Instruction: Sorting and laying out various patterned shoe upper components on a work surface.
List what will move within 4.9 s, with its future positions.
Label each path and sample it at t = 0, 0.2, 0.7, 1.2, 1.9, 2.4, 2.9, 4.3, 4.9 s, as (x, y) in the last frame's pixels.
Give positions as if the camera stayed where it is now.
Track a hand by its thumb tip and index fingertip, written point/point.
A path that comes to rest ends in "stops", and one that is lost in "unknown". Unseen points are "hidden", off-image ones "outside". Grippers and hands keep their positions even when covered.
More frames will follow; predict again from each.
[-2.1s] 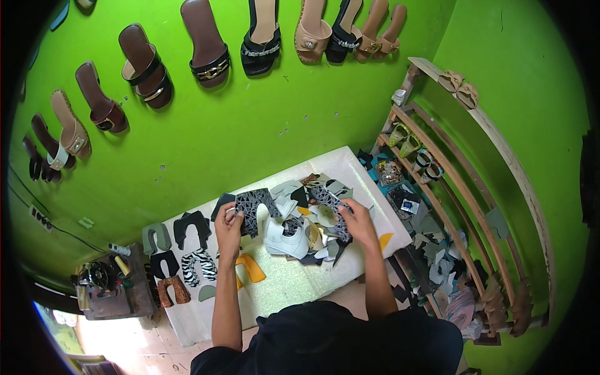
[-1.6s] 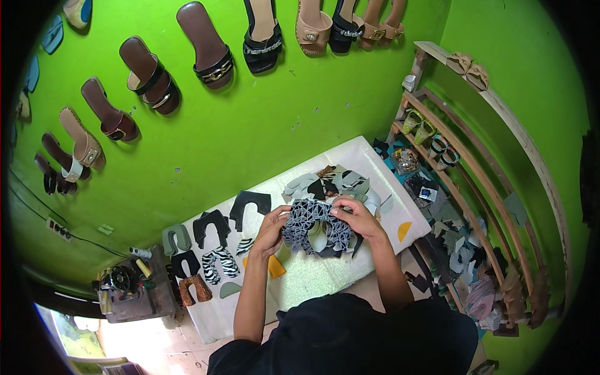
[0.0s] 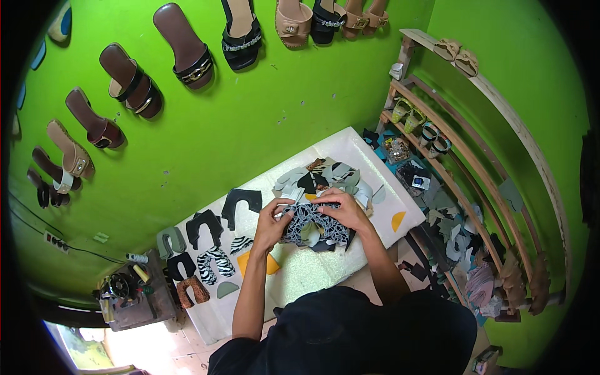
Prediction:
grey-black web-patterned upper: (309, 216) (307, 203) (307, 203) (304, 206) (268, 245) (231, 287) (219, 308) (217, 308) (212, 310)
left hand: (291, 217)/(293, 202) (286, 213)/(286, 203) (298, 221)/(285, 199) (289, 237)/(280, 223) (259, 277)/(251, 266) (224, 315)/(218, 303) (213, 332)/(209, 323) (207, 319)/(205, 313) (248, 290)/(250, 282)
right hand: (320, 214)/(316, 200) (317, 221)/(321, 183) (316, 218)/(320, 186) (326, 207)/(326, 186) (304, 244)/(292, 232) (261, 290)/(249, 279) (238, 312)/(228, 304) (233, 311)/(226, 297) (287, 287)/(291, 273)

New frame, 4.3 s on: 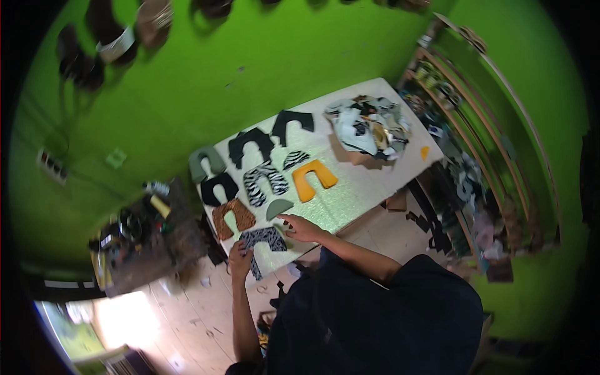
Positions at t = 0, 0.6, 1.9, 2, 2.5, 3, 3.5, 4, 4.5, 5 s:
grey-black web-patterned upper: hidden hidden (362, 131) (362, 131) (368, 125) (367, 121) (376, 119) (405, 95) (373, 125) (332, 120)
pale blue-grey upper: (349, 131) (349, 131) (349, 131) (349, 131) (349, 127) (348, 127) (345, 130) (364, 127) (374, 135) (355, 134)
left hand: (251, 250)/(248, 242) (330, 188)/(327, 182) (347, 150)/(342, 142) (348, 147)/(344, 138) (365, 146)/(358, 138) (380, 147)/(370, 131) (378, 146)/(361, 132) (373, 129)/(360, 133) (370, 121)/(366, 119) (340, 122)/(338, 117)
right hand: (287, 233)/(279, 217) (364, 186)/(366, 173) (363, 156)/(362, 144) (363, 154)/(363, 145) (380, 136)/(379, 132) (374, 137)/(374, 133) (384, 131)/(382, 130) (419, 101)/(418, 97) (387, 125)/(385, 117) (377, 139)/(373, 130)

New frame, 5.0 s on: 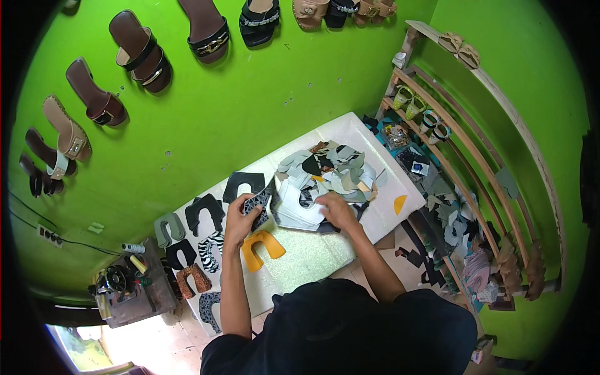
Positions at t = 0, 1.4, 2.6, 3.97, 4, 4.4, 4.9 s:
grey-black web-patterned upper: (260, 200) (275, 192) (289, 198) hidden hidden hidden hidden
grey-black web-patterned upper: (307, 197) (318, 199) (314, 194) (307, 191) (307, 189) (302, 184) (295, 197)
left hand: (261, 209)/(260, 202) (268, 197)/(272, 194) (288, 206)/(286, 191) (286, 203)/(287, 199) (285, 202)/(285, 197) (279, 198)/(278, 192) (272, 219)/(263, 205)
right hand: (323, 208)/(318, 198) (338, 187)/(334, 181) (326, 187)/(327, 185) (320, 197)/(320, 180) (320, 198)/(321, 181) (317, 210)/(326, 176) (321, 201)/(316, 187)

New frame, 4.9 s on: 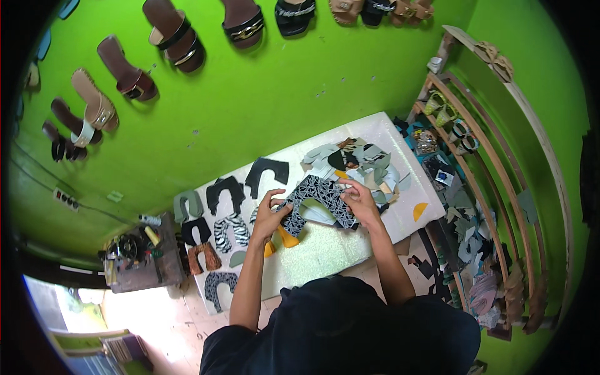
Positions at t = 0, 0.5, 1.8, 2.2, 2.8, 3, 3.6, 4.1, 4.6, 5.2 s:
grey-black web-patterned upper: (316, 189) (286, 216) (218, 278) (223, 275) (226, 275) (224, 276) (225, 276) (225, 276) (221, 277) (220, 279)
left hand: (290, 208)/(284, 193) (266, 246)/(258, 237) (209, 300)/(204, 294) (214, 294)/(211, 289) (217, 294)/(213, 290) (215, 296)/(212, 292) (218, 295)/(214, 293) (217, 296)/(212, 292) (220, 300)/(213, 287) (211, 293)/(201, 281)
right hand: (342, 196)/(339, 182) (316, 218)/(313, 211) (238, 277)/(233, 272) (243, 277)/(236, 270) (244, 278)/(238, 271) (242, 277)/(235, 272) (240, 278)/(234, 273) (241, 280)/(234, 273) (244, 289)/(234, 277) (236, 285)/(230, 267)

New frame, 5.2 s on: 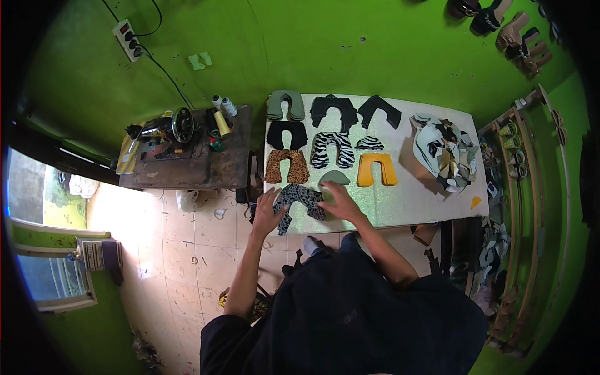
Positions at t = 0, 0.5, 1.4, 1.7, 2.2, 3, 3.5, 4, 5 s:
grey-black web-patterned upper: hidden hidden hidden hidden hidden (433, 150) (433, 150) (433, 150) (447, 144)
pale blue-grey upper: (425, 146) (425, 146) (425, 146) (425, 146) (424, 142) (433, 140) (435, 140) (438, 139) (452, 138)
left hand: (286, 208)/(279, 190) (357, 167)/(354, 157) (435, 168)/(429, 161) (424, 163)/(417, 159) (425, 165)/(418, 164) (429, 162)/(423, 156) (431, 165)/(423, 158) (433, 171)/(423, 163) (431, 164)/(415, 141)
right hand: (321, 206)/(323, 184) (402, 185)/(412, 173) (445, 177)/(449, 168) (431, 170)/(435, 160) (424, 171)/(425, 163) (436, 163)/(436, 160) (430, 167)/(429, 161) (426, 172)/(425, 167) (450, 152)/(451, 153)

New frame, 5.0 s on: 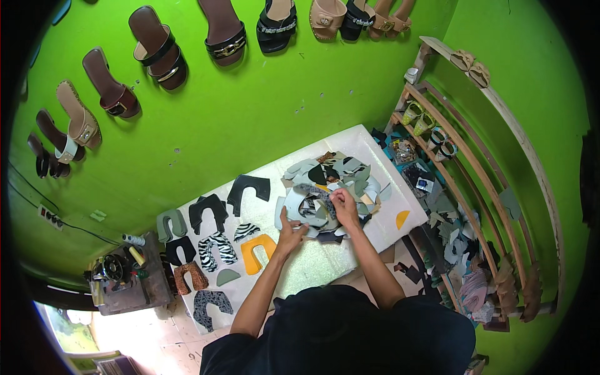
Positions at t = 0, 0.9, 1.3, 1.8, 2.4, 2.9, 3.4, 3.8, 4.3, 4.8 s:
grey-black web-patterned upper: (319, 195) (277, 210) (278, 210) (275, 209) (289, 210) hidden hidden hidden hidden hidden
grey-black web-patterned upper: hidden (309, 207) (309, 208) (332, 183) (308, 202) (304, 208) (305, 209) (304, 205) stops
left hand: (308, 226)/(285, 208) (267, 214)/(267, 211) (266, 216)/(266, 213) (267, 214)/(266, 211) (279, 213)/(281, 210) (281, 213)/(288, 210) (282, 209)/(287, 208) (285, 209)/(286, 204) (300, 220)/(282, 189) (299, 219)/(285, 190)
right hand: (330, 198)/(332, 197) (312, 223)/(314, 217) (314, 223)/(313, 217) (345, 187)/(343, 177) (336, 206)/(329, 197) (325, 207)/(324, 206) (325, 209)/(325, 208) (325, 207)/(326, 202) (322, 207)/(324, 197) (318, 214)/(325, 192)

